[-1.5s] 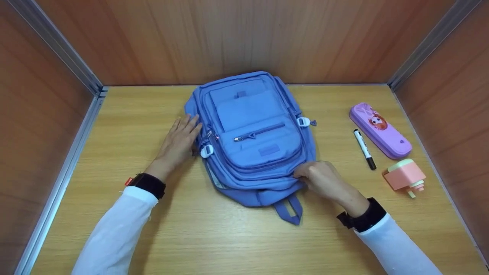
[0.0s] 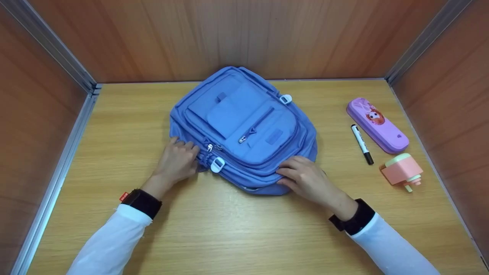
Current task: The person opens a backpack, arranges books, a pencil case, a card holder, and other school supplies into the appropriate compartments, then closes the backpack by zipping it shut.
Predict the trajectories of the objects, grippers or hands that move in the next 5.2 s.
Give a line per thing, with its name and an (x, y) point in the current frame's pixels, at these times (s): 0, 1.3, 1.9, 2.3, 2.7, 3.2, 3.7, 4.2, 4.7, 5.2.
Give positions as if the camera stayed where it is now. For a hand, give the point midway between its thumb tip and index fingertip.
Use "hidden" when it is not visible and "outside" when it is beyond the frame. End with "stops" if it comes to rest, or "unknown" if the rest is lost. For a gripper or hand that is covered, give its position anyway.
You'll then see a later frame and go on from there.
blue backpack: (243, 130) (236, 126) (232, 126) (232, 126) (232, 126) (231, 126) (231, 126) (231, 126) (229, 125) (226, 124)
left hand: (190, 156) (204, 170) (210, 174) (209, 174) (209, 174) (209, 174) (209, 174) (209, 174) (201, 172) (183, 165)
right hand: (274, 178) (286, 151) (288, 138) (260, 163) (230, 190) (232, 194) (241, 185) (252, 176) (267, 176) (281, 176)

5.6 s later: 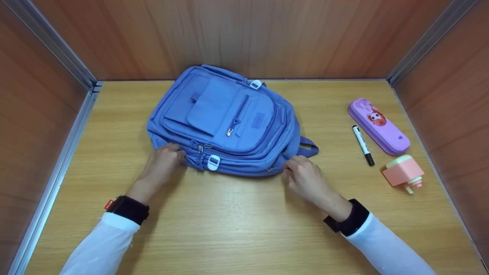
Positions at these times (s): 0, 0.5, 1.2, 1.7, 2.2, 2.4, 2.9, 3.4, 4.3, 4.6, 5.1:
blue backpack: (225, 121) (225, 121) (225, 124) (225, 128) (225, 132) (225, 134) (228, 133) (233, 133) stops
left hand: (179, 159) (230, 165) (248, 171) (238, 180) (223, 185) (216, 184) (202, 176) (189, 166) (254, 180) (248, 176) (244, 180)
right hand: (284, 172) (276, 180) (276, 185) (283, 182) (292, 182) (292, 182) (293, 181) (292, 182) (281, 190) (282, 189) (291, 174)

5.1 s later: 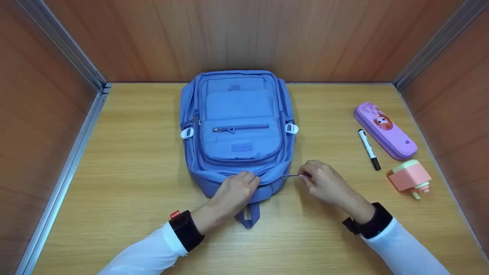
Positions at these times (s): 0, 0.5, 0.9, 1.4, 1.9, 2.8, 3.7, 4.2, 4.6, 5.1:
blue backpack: (238, 135) (238, 138) (239, 138) (239, 138) (238, 138) (242, 139) (248, 139) stops
left hand: (249, 182) (247, 187) (246, 188) (246, 189) (245, 188) (261, 184) (194, 139) (190, 134) (187, 146) (190, 158)
right hand: (296, 177) (303, 163) (304, 149) (303, 137) (303, 137) (265, 181) (290, 179) (296, 175) (295, 173) (271, 188)

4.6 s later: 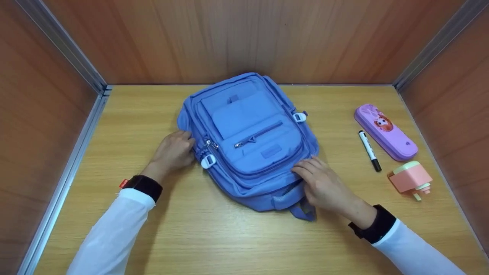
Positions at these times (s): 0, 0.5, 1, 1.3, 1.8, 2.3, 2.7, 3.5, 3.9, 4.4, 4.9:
left hand: (187, 148) (191, 160) (201, 174) (209, 179) (216, 186) (217, 187) (218, 188) (217, 189) (215, 186) (205, 184) (193, 176)
right hand: (295, 175) (271, 191) (272, 194) (283, 186) (294, 175) (292, 168) (249, 181) (245, 181) (258, 174) (274, 174) (282, 175)

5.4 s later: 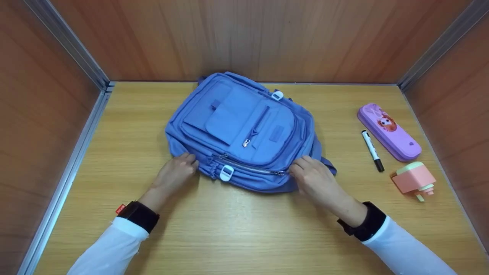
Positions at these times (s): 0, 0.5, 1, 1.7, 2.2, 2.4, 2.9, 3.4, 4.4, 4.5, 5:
blue backpack: (243, 133) (241, 132) (240, 132) (242, 134) (241, 137) (241, 140) (242, 140) (243, 143) (248, 144) stops
left hand: (185, 164) (194, 161) (262, 177) (255, 175) (245, 180) (241, 181) (239, 184) (233, 188) (217, 177) (221, 179) (273, 178)
right hand: (288, 172) (288, 174) (285, 178) (292, 174) (300, 172) (301, 174) (302, 173) (315, 164) (314, 173) (312, 175) (306, 179)

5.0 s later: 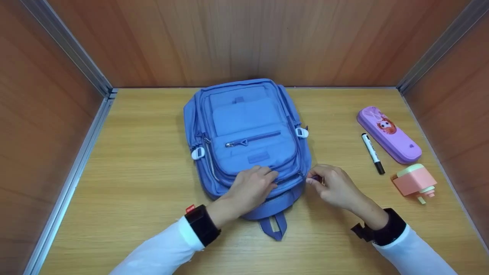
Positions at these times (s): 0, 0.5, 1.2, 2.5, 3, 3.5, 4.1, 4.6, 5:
pink and cream pencil sharpener: (413, 180) (413, 180) (413, 180) (413, 180) (413, 180) (413, 179) (412, 178) (405, 177) (373, 163)
left hand: (272, 182) (262, 189) (253, 192) (243, 193) (235, 182) (234, 158) (234, 145) stops
right hand: (306, 182) (308, 184) (309, 159) (305, 127) (324, 141) (382, 154) (407, 173) (401, 173) (369, 161)

